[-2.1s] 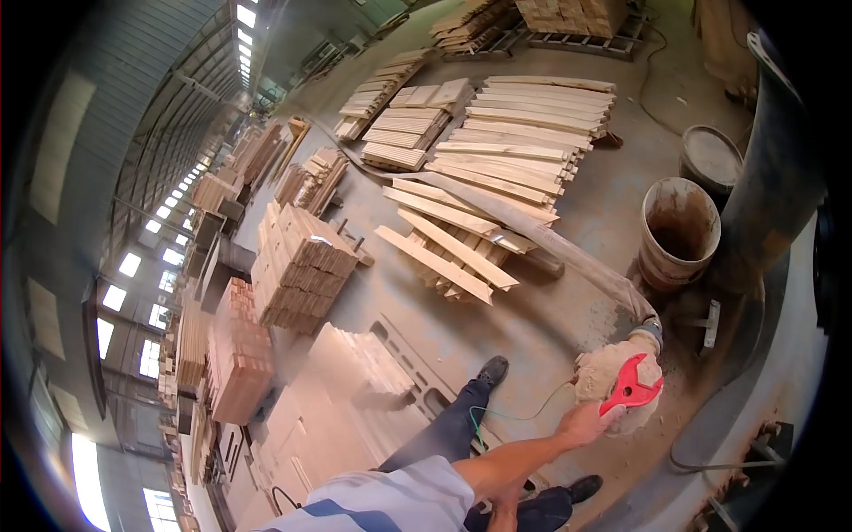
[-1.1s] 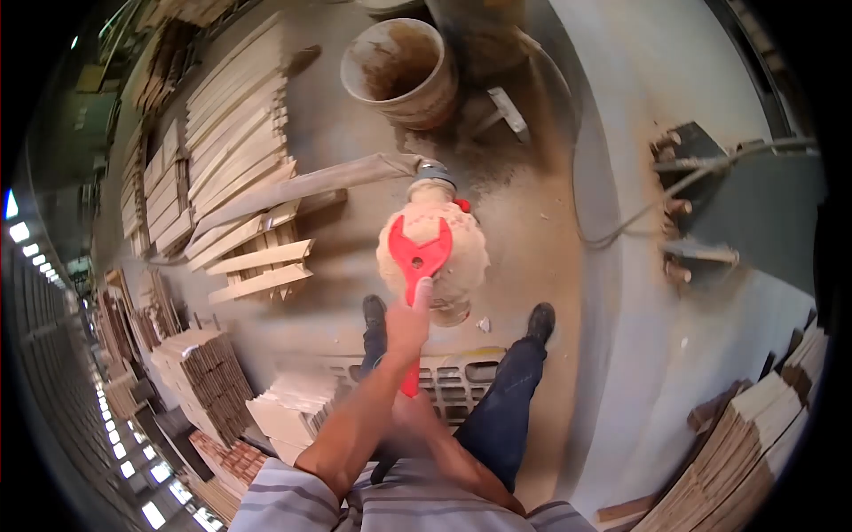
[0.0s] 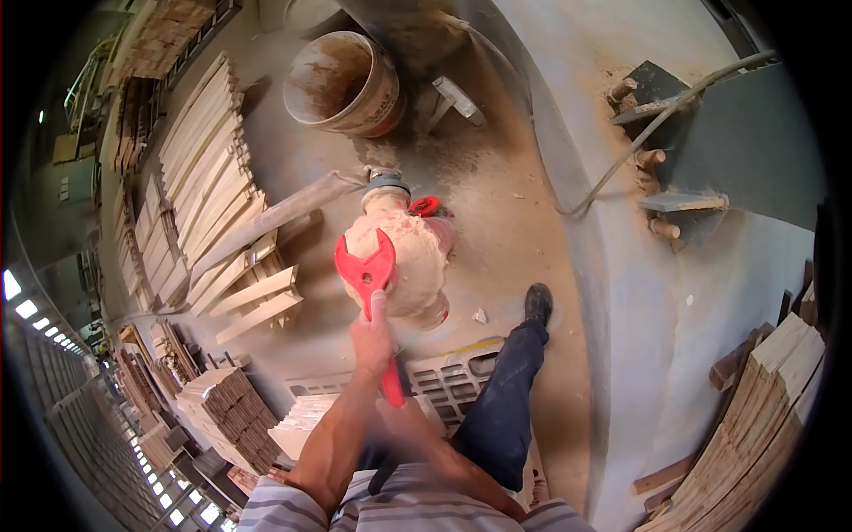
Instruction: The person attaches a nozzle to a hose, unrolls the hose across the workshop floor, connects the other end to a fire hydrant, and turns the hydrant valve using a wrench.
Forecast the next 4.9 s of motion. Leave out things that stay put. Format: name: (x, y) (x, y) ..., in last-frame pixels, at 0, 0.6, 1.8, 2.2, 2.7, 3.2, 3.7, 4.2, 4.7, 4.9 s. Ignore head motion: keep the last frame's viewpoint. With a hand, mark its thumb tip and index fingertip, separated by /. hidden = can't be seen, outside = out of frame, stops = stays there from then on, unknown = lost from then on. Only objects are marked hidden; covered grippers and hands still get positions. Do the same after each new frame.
red hydrant wrench: (371, 303) (372, 304) (371, 303) (370, 303) (374, 305) (384, 306) (399, 296) stops
left hand: (378, 293)/(390, 314) (379, 293)/(391, 312) (378, 293)/(392, 313) (377, 291)/(389, 312) (378, 294)/(388, 311) (384, 294)/(397, 307) (386, 294)/(403, 303) (380, 295)/(402, 311) stops
right hand: (381, 400)/(388, 416) (384, 399)/(390, 416) (384, 400)/(390, 416) (383, 402)/(388, 416) (380, 398)/(390, 414) (382, 400)/(390, 415) (391, 396)/(402, 391) (397, 402)/(409, 391) stops

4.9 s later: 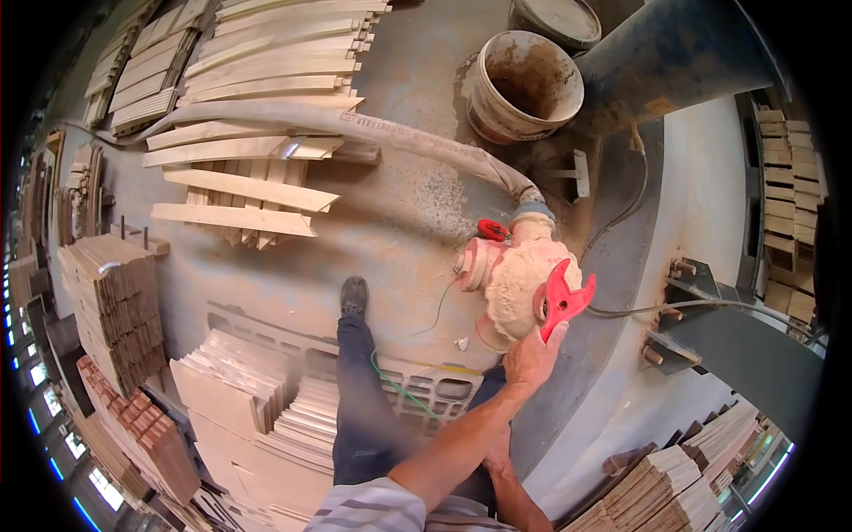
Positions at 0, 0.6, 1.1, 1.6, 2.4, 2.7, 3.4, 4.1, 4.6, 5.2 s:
red hydrant wrench: (549, 327) (550, 325) (546, 329) (534, 358) (531, 345) (533, 344) (530, 352) (530, 350) (519, 350) (526, 344)
left hand: (563, 325)/(540, 343) (565, 324)/(539, 340) (551, 339)/(535, 343) (513, 371)/(495, 365) (453, 380)/(441, 384) (460, 379)/(447, 383) (434, 380)/(427, 383) (399, 390)/(397, 397) (363, 407)/(366, 416) (355, 402)/(357, 410)
right hand: (469, 420)/(475, 411) (472, 417)/(481, 407) (472, 418)/(479, 407) (479, 413)/(477, 413) (473, 402)/(477, 400) (476, 399)/(475, 402) (470, 405)/(464, 412) (469, 402)/(464, 406) (469, 409)/(470, 412) (469, 412)/(470, 414)

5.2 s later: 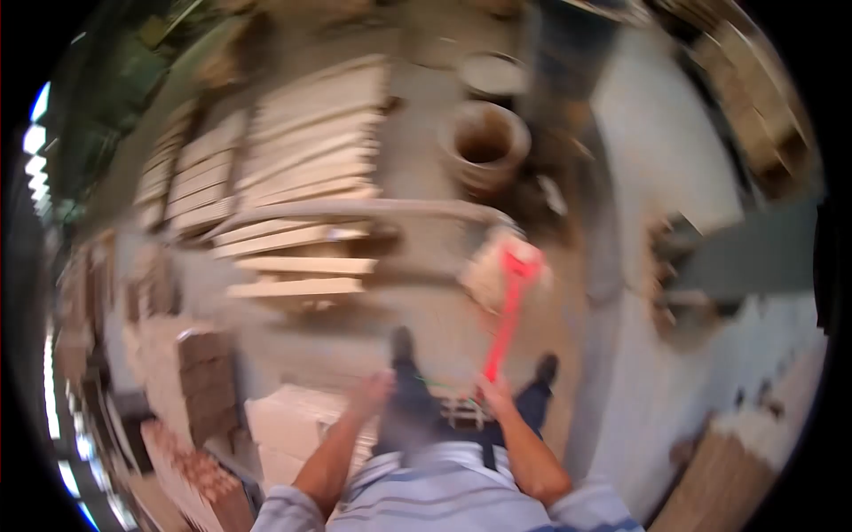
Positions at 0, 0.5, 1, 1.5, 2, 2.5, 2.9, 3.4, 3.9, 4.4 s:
red hydrant wrench: (509, 314) (513, 319) (511, 321) (515, 317) (509, 319) (507, 317) (510, 303) (515, 296) (512, 309) (512, 310)
left hand: (389, 373)/(393, 384) (377, 371)/(382, 387) (374, 375)/(380, 382) (378, 371)/(385, 380) (385, 371)/(389, 376) (496, 305)/(481, 308) (518, 295)/(515, 299) (515, 277)/(521, 303) stops
right hand: (477, 376)/(481, 380) (480, 374)/(483, 383) (479, 377)/(479, 386) (482, 373)/(481, 384) (477, 377)/(480, 382) (480, 377)/(478, 387) (490, 368)/(482, 380) (471, 389)/(472, 379) (497, 365)/(488, 390) (500, 366)/(491, 391)

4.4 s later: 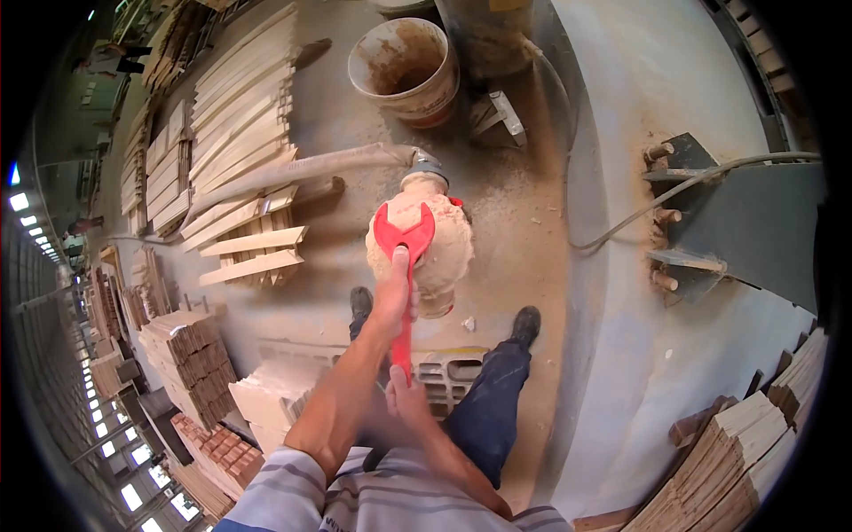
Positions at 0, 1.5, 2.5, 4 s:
right hand: (395, 367)/(390, 394) (401, 368)/(400, 395) (405, 368)/(400, 394) (416, 366)/(406, 387)

